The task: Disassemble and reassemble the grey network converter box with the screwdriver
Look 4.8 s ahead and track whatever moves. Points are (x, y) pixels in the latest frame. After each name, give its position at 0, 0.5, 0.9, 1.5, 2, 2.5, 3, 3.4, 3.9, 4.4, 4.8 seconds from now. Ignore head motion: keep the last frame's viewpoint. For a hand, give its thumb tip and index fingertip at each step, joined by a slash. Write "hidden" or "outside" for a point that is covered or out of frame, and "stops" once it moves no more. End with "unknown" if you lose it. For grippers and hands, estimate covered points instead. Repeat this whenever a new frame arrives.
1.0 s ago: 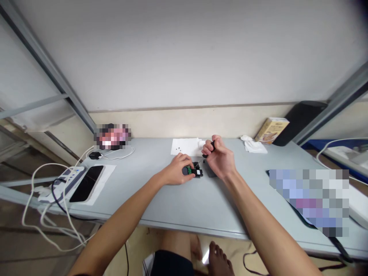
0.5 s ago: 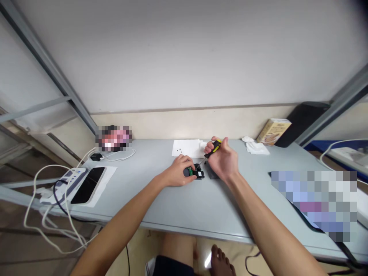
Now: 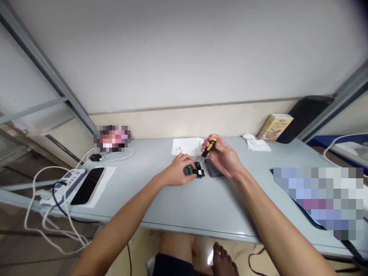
right hand: (215, 137)/(211, 141) (208, 141)/(208, 142) (217, 135)/(210, 140) (213, 138)/(207, 141) (217, 136)/(215, 140) (224, 132)/(212, 139) (215, 136)/(208, 139) (215, 136)/(212, 141) (217, 135)/(211, 140) (215, 136)/(213, 141) (219, 135)/(210, 138)

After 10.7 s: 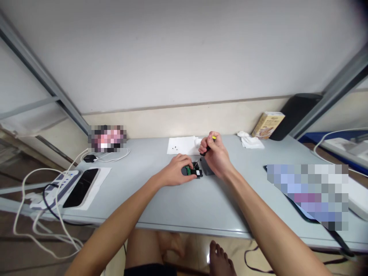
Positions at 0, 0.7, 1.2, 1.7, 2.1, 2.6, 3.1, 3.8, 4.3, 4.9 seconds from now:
black and yellow screwdriver: (206, 147) (203, 147) (205, 148) (207, 144) (207, 145) (205, 147) (205, 147) (199, 143) (206, 143) (203, 143)
right hand: (207, 136)/(210, 138) (207, 136)/(205, 139) (206, 136)/(208, 138) (212, 136)/(206, 132) (214, 134)/(205, 133) (211, 134)/(206, 139) (209, 134)/(209, 139) (193, 132)/(197, 135) (211, 129)/(207, 133) (210, 129)/(203, 134)

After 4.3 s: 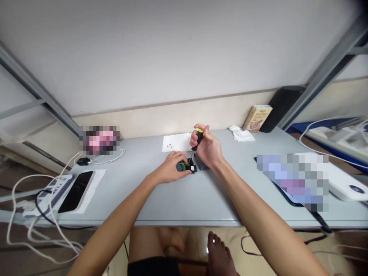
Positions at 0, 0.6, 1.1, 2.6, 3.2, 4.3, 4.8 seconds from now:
right hand: (202, 125)/(198, 130) (201, 126)/(195, 130) (200, 126)/(197, 132) (200, 126)/(198, 131) (201, 125)/(194, 131) (201, 125)/(195, 132) (195, 131)/(193, 134)

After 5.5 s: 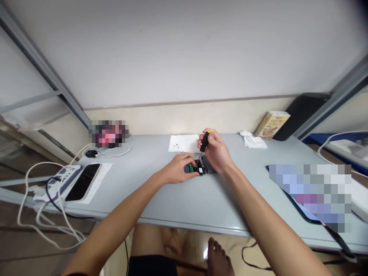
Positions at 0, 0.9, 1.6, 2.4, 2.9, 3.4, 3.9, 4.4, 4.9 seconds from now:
black and yellow screwdriver: (205, 142) (207, 141) (209, 141) (215, 142) (216, 143) (202, 142) (199, 143) stops
left hand: (199, 175)/(195, 171) (199, 176)/(195, 169) (199, 176)/(200, 163) (187, 152)/(187, 154) (192, 143)/(191, 145) (182, 148)/(182, 153) (182, 158)/(182, 163) stops
right hand: (209, 131)/(206, 133) (213, 130)/(207, 134) (213, 130)/(208, 133) (223, 134)/(221, 133) (223, 135)/(220, 135) (211, 131)/(207, 132) (208, 133)/(203, 134) (208, 132)/(203, 133) (205, 133)/(201, 135)

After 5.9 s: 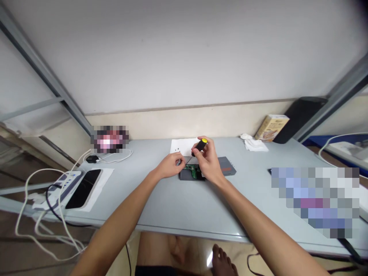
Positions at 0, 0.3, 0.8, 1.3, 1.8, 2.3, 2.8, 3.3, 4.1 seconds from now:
black and yellow screwdriver: (200, 146) (199, 147) (189, 144) (190, 145) (194, 144) (197, 145) (196, 145) (199, 146) (200, 145)
right hand: (194, 149)/(198, 139) (195, 149)/(199, 134) (184, 141)/(184, 139) (184, 143)/(186, 141) (197, 136)/(193, 135) (201, 134)/(198, 135) (199, 135)/(197, 133) (201, 133)/(199, 136) (207, 131)/(202, 135)

